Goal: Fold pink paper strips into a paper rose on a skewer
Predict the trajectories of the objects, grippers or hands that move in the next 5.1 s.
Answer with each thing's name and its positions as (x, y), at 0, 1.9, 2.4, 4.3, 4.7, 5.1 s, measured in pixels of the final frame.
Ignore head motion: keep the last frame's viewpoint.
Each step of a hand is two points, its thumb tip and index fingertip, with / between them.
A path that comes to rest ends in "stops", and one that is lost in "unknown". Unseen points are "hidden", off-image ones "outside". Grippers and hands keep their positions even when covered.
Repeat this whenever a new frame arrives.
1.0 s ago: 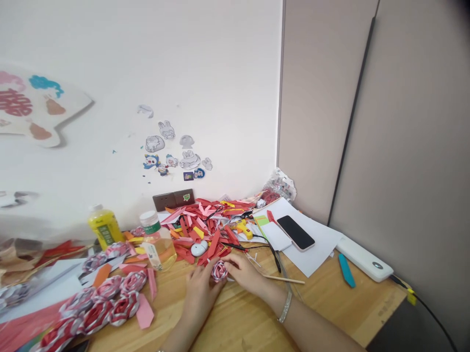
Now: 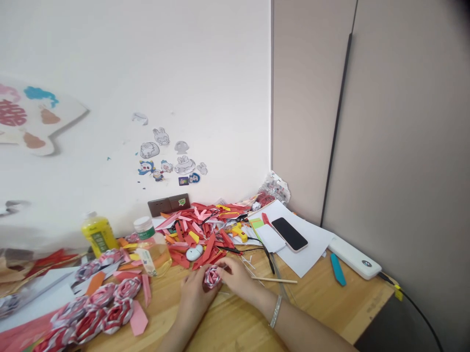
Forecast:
pink and white paper rose: (212, 278) (211, 276) (218, 281) (212, 266) (218, 270) (217, 275)

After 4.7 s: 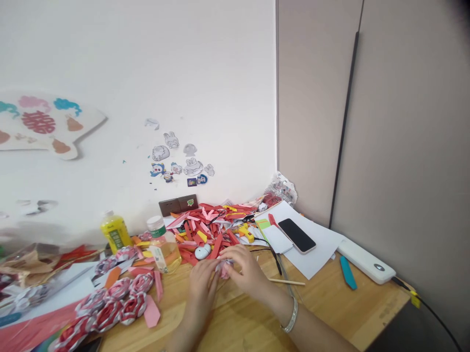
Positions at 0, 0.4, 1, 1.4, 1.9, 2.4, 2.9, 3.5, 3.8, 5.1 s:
pink and white paper rose: (225, 268) (224, 273) (223, 275) (223, 275) (227, 280) (226, 300) (227, 301) (224, 277) stops
left hand: (220, 271)/(221, 263) (218, 271)/(222, 265) (219, 272)/(222, 269) (219, 272)/(222, 270) (223, 271)/(222, 271) (229, 285)/(223, 286) (225, 289)/(222, 292) (231, 286)/(227, 267) (228, 284)/(228, 263) (223, 278)/(221, 260)
right hand: (228, 264)/(219, 259) (229, 269)/(217, 266) (225, 270)/(215, 267) (227, 269)/(218, 269) (226, 269)/(227, 269) (223, 286)/(227, 283) (227, 286)/(228, 284) (232, 266)/(230, 268) (231, 266)/(227, 268) (224, 269)/(217, 268)

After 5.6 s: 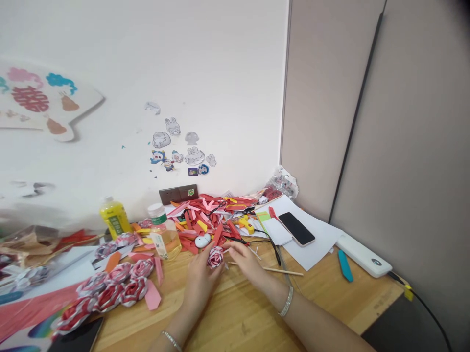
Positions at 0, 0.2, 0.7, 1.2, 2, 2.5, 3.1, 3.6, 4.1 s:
pink and white paper rose: (216, 257) (217, 257) (227, 266) (227, 272) (229, 275) (228, 274) (230, 275) (229, 271) (227, 269)
left hand: (221, 260)/(216, 244) (224, 261)/(218, 246) (230, 275)/(226, 257) (233, 282)/(232, 254) (232, 280)/(231, 269) (230, 279)/(233, 268) (227, 281)/(231, 270) (229, 278)/(230, 267) (228, 277)/(230, 263)
right hand: (228, 249)/(223, 246) (228, 249)/(226, 251) (228, 253)/(229, 253) (225, 258)/(228, 257) (229, 262)/(231, 259) (229, 260)/(231, 258) (230, 261)/(230, 262) (232, 261)/(229, 261) (233, 262)/(225, 259)

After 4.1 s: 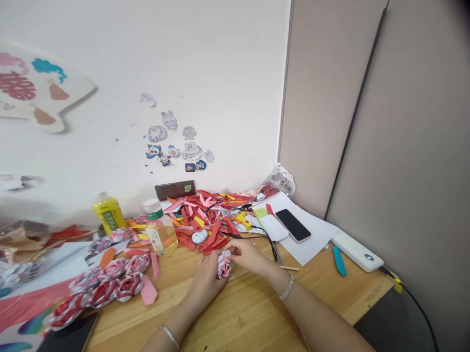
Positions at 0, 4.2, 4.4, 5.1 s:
pink and white paper rose: (224, 265) (218, 262) (217, 263) (214, 261)
right hand: (230, 258)/(222, 254) (224, 251)/(218, 250) (224, 253)/(218, 253) (227, 246)/(223, 246)

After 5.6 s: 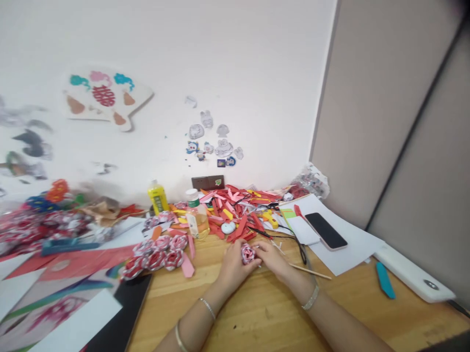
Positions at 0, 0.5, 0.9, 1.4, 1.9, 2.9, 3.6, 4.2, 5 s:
pink and white paper rose: (248, 254) (248, 252) (248, 254) (247, 256) (246, 258) (246, 259) (243, 264) (245, 272) (245, 267)
left hand: (257, 260)/(248, 244) (152, 295)/(140, 299) (140, 302)/(128, 290) (142, 303)/(128, 290) (143, 303)/(120, 296) (122, 315)/(109, 298) (234, 242)/(237, 242) (247, 258)/(250, 253) (257, 277)/(251, 255)
right hand: (251, 246)/(249, 249) (253, 245)/(251, 250) (253, 246)/(251, 252) (252, 248)/(251, 254) (251, 249)/(250, 254) (251, 250)/(251, 257) (249, 251)/(247, 257) (246, 254)/(246, 257) (143, 340)/outside

